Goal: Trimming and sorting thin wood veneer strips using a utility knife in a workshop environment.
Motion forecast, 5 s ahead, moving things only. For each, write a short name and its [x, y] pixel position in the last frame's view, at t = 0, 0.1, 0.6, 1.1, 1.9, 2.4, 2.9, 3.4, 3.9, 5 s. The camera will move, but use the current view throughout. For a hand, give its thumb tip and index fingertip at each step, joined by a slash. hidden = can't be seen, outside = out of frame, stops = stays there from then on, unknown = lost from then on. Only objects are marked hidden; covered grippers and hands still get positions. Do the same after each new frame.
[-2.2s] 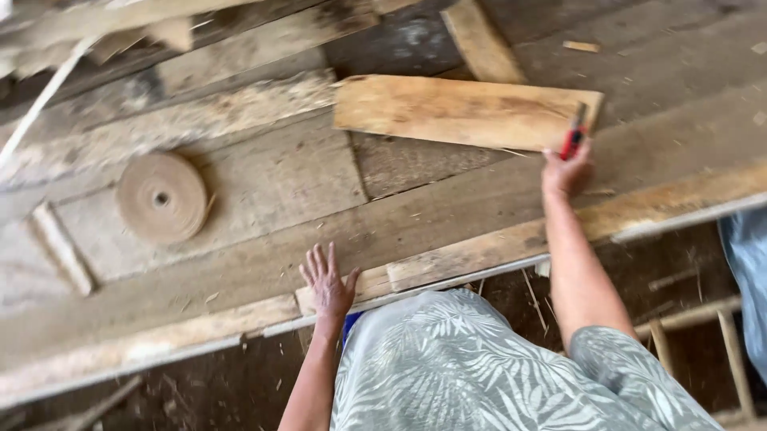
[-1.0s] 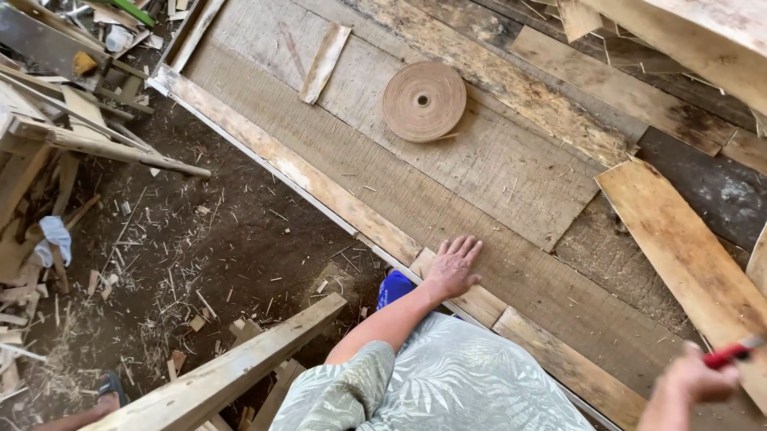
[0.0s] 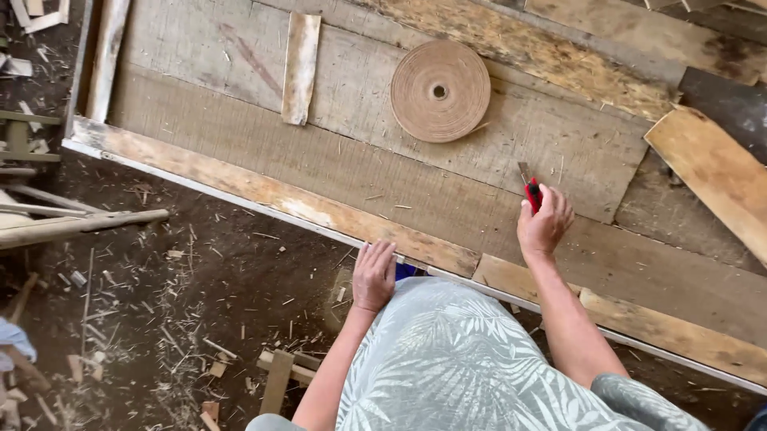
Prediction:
brown paper tape roll: [440, 91] [440, 91] [440, 91] [440, 91] [440, 91] [443, 98] [326, 85] [206, 72] [168, 62] [168, 62]
left hand: [396, 257]/[395, 245] [378, 248]/[377, 234] [254, 149]/[233, 127] [235, 88]/[206, 72] [300, 89]/[282, 53] [274, 106]/[270, 85] [79, 116]/[55, 104] [89, 125]/[57, 108] [92, 127]/[57, 100] [86, 124]/[86, 113]
right hand: [524, 206]/[540, 188] [513, 202]/[525, 183] [465, 162]/[482, 157] [457, 135]/[467, 135] [463, 108]/[497, 91] [440, 97]/[486, 71] unknown

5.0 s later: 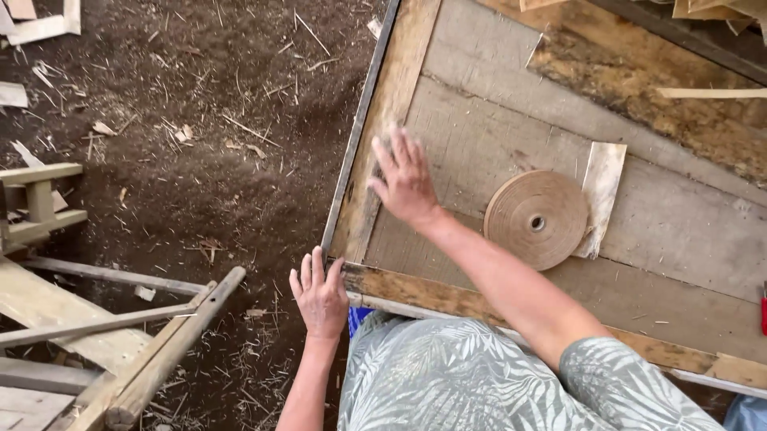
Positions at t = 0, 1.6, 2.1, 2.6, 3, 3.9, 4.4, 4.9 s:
left hand: [341, 271]/[340, 259] [355, 271]/[336, 259] [350, 266]/[337, 259] [346, 266]/[335, 260] [338, 270]/[338, 253] [341, 272]/[337, 253] [347, 272]/[317, 252] [350, 270]/[311, 248]

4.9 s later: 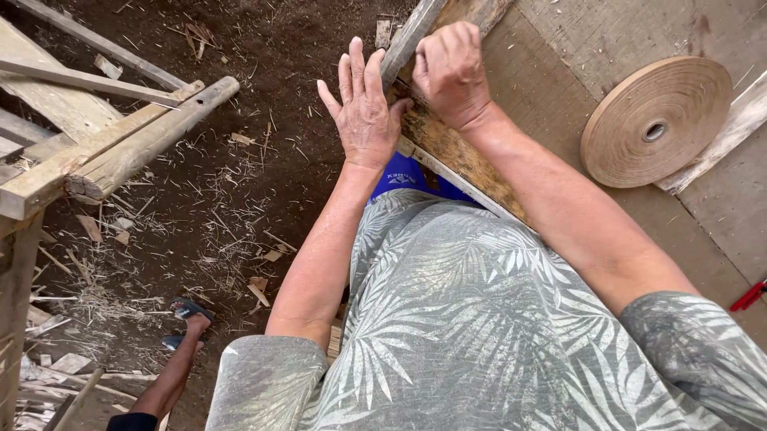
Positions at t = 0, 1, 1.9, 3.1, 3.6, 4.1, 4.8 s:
left hand: [406, 106]/[376, 52] [407, 101]/[386, 49] [411, 103]/[423, 72] [627, 230]/[642, 224] [562, 252]/[574, 244] [555, 249]/[564, 243] [574, 255]/[577, 251]
right hand: [426, 52]/[428, 58] [419, 84]/[427, 100] [484, 168]/[480, 166] [638, 236]/[635, 238] [621, 265]/[616, 265] [613, 265]/[610, 265] [628, 276]/[628, 269]

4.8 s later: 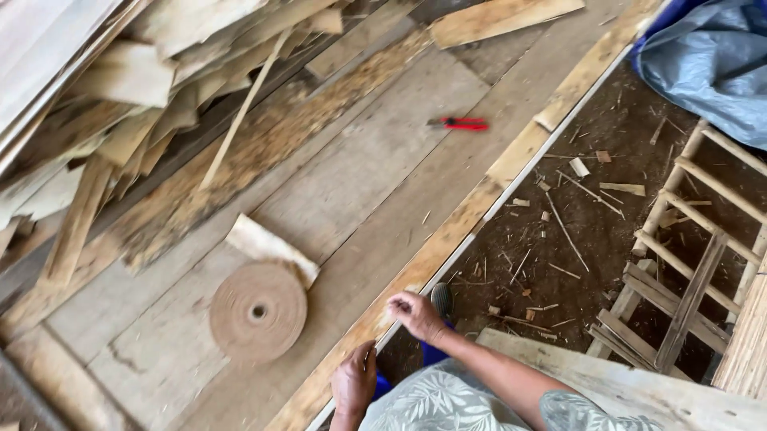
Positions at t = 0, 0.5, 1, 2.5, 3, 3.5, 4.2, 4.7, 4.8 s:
pile of veneer sheets: [120, 78] [120, 78] [120, 78] hidden [213, 48] [199, 52] [181, 89] [169, 62] [198, 57]
wide tan veneer sheet: hidden [299, 12] [299, 12] [299, 12] [299, 12] [299, 12] [256, 38] [268, 7] outside
left hand: [374, 351]/[375, 343] [512, 246]/[507, 237] [476, 215]/[466, 223] unknown
right hand: [388, 309]/[388, 302] [462, 295]/[440, 295] [472, 200]/[461, 187] unknown

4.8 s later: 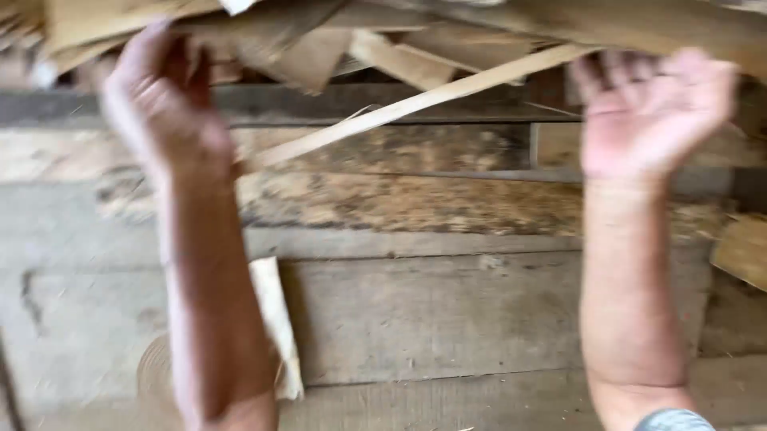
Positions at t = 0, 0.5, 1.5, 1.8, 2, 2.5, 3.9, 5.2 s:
pile of veneer sheets: [395, 30] outside stops
wide tan veneer sheet: [623, 24] [655, 107] [705, 58] [695, 57] [677, 53] [651, 31] outside outside
left hand: [181, 29]/[171, 42] [261, 101]/[215, 94] [670, 30]/[656, 42] [688, 24]/[661, 4] [667, 23]/[657, 16] [670, 28]/[654, 29] [522, 303]/[518, 256] outside
right hand: [707, 73]/[662, 77] [678, 140]/[659, 130] outside outside outside outside outside outside

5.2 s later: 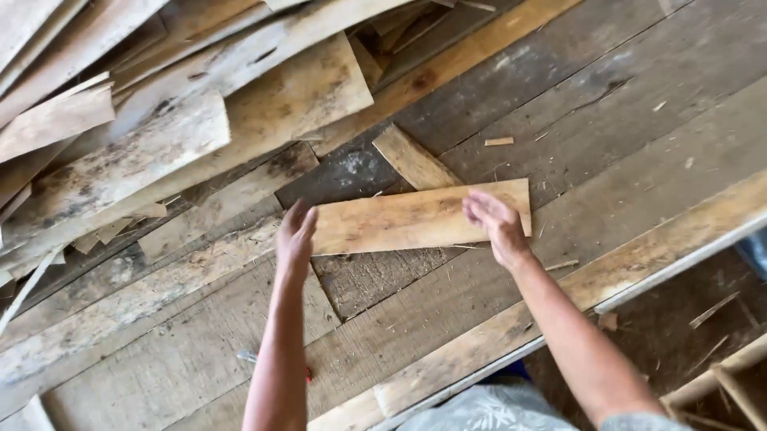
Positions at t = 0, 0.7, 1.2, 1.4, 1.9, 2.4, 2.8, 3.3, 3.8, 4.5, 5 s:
wide tan veneer sheet: [258, 126] [255, 135] [258, 124] [260, 122] [263, 129] [266, 131] [270, 134] [274, 133] [278, 138] [290, 118] [288, 125]
left hand: [310, 201]/[296, 194] [312, 123]/[320, 116] [336, 87]/[338, 106] [331, 83]/[328, 94] [317, 107]/[312, 102] [315, 113]/[317, 115] [331, 118]/[321, 122] [328, 112]/[323, 118] [327, 110]/[323, 116] [329, 91]/[326, 94] [337, 110]/[332, 101]
right hand: [471, 196]/[469, 184] [432, 54]/[436, 50] [401, 19]/[418, 13] [396, 1]/outside [429, 11]/[428, 2] outside outside outside outside outside outside

